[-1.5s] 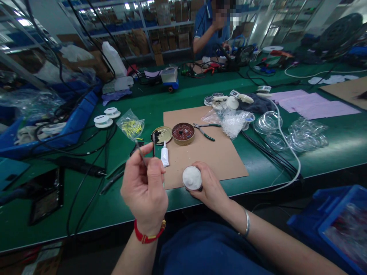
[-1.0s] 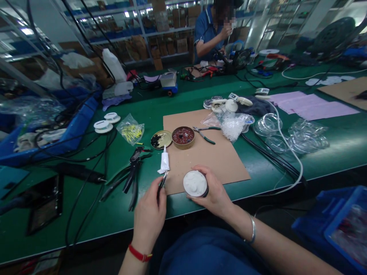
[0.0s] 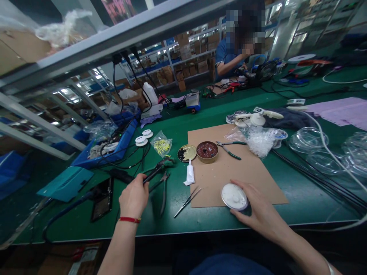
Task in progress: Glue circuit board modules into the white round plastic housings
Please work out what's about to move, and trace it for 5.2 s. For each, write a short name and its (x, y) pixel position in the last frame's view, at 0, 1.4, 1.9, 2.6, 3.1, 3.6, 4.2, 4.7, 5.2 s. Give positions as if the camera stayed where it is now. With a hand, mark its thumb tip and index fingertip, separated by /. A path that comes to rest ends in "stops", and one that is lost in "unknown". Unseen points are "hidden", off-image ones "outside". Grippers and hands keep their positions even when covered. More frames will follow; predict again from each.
white round plastic housing: (234, 196) (235, 203) (237, 204) (239, 202) (238, 202) stops
green-handled cutting pliers: (163, 188) (163, 188) (163, 188) (187, 179) (240, 183) stops
left hand: (147, 181)/(147, 179) (169, 195)/(156, 179) (161, 201)/(153, 184) (164, 191)/(163, 180) (201, 210)/(207, 191) (202, 211)/(209, 191) (204, 211)/(211, 192) (202, 209)/(212, 193) (202, 209)/(211, 193)
right hand: (235, 207)/(231, 184) (238, 216)/(230, 188) (241, 218)/(231, 189) (243, 214)/(234, 188) (242, 214)/(233, 188) stops

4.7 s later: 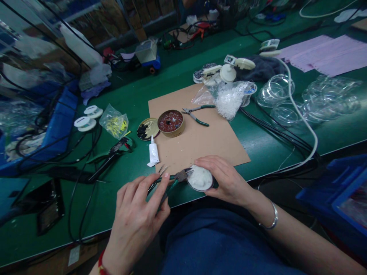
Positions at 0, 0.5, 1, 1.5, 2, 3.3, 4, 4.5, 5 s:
green-handled cutting pliers: (171, 185) (170, 184) (170, 180) (170, 188) (171, 187) (171, 188) (175, 193) stops
left hand: (161, 194)/(169, 175) (160, 194)/(168, 175) (157, 192)/(170, 173) (162, 199)/(170, 179) (163, 200)/(170, 180) (161, 201)/(169, 179) (171, 206)/(172, 184) (168, 204)/(171, 183) (167, 203)/(171, 182)

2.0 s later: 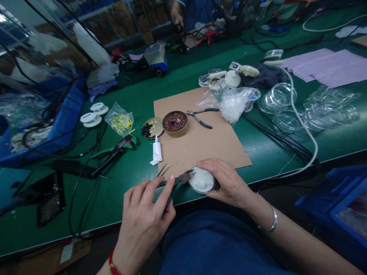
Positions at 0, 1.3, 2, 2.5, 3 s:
left hand: (165, 197)/(174, 178) (165, 197)/(174, 176) (173, 204)/(175, 182) (171, 201)/(175, 181) (170, 200)/(174, 180)

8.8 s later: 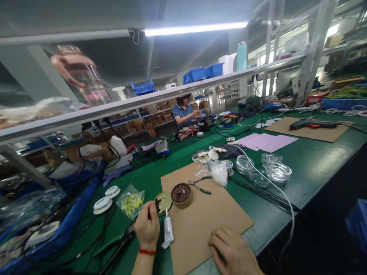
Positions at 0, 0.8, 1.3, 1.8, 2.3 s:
white housing with wired circuit board module: (218, 150) (218, 150) (218, 150) (216, 149) (218, 134)
right hand: (214, 243)/(211, 247) (211, 244)/(199, 234) unknown

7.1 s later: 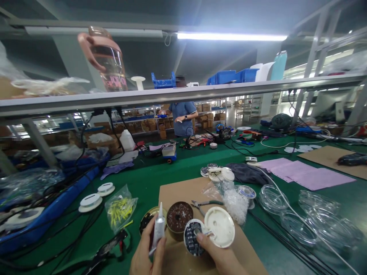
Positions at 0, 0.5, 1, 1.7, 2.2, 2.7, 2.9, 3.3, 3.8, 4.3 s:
white glue tube: (158, 231) (155, 225) (159, 236) hidden hidden (151, 222) (151, 222) (153, 227) (168, 245) (168, 245)
white housing with wired circuit board module: (210, 231) (212, 231) (209, 228) (210, 233) (211, 229) (209, 227) (209, 227) (203, 232) (200, 236) (200, 236)
left hand: (163, 234)/(156, 218) (153, 232)/(154, 226) (152, 239)/(144, 234) unknown
right hand: (200, 233)/(196, 222) (198, 234)/(197, 221) (194, 237)/(193, 219) (196, 239)/(194, 225) (197, 238)/(199, 221) (199, 239)/(198, 218) (200, 239)/(198, 218) (193, 247)/(191, 222) (191, 252)/(187, 225) (191, 253)/(186, 226)

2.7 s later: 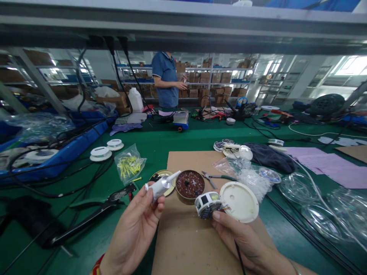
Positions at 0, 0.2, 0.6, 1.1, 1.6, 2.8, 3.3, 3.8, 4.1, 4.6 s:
white glue tube: (162, 186) (161, 186) (165, 192) (181, 213) (181, 213) (181, 214) (181, 213) (179, 203) (158, 180) (173, 234)
white housing with wired circuit board module: (228, 203) (229, 204) (221, 206) (216, 209) (217, 210) (217, 210) (217, 210) (217, 210) (226, 205) (238, 198)
left hand: (153, 193)/(156, 184) (153, 192)/(155, 184) (156, 193)/(155, 187) (171, 217)/(172, 206) (172, 216)/(172, 206) (172, 219)/(172, 208) (172, 218)/(172, 208) (172, 203)/(170, 197) (156, 193)/(157, 181) (163, 220)/(162, 218)
right hand: (217, 213)/(214, 191) (217, 214)/(213, 191) (208, 219)/(206, 194) (206, 223)/(200, 195) (206, 225)/(200, 196) (206, 224)/(199, 194) (207, 223)/(199, 195) (207, 225)/(200, 195) (214, 214)/(210, 187) (224, 202)/(225, 178)

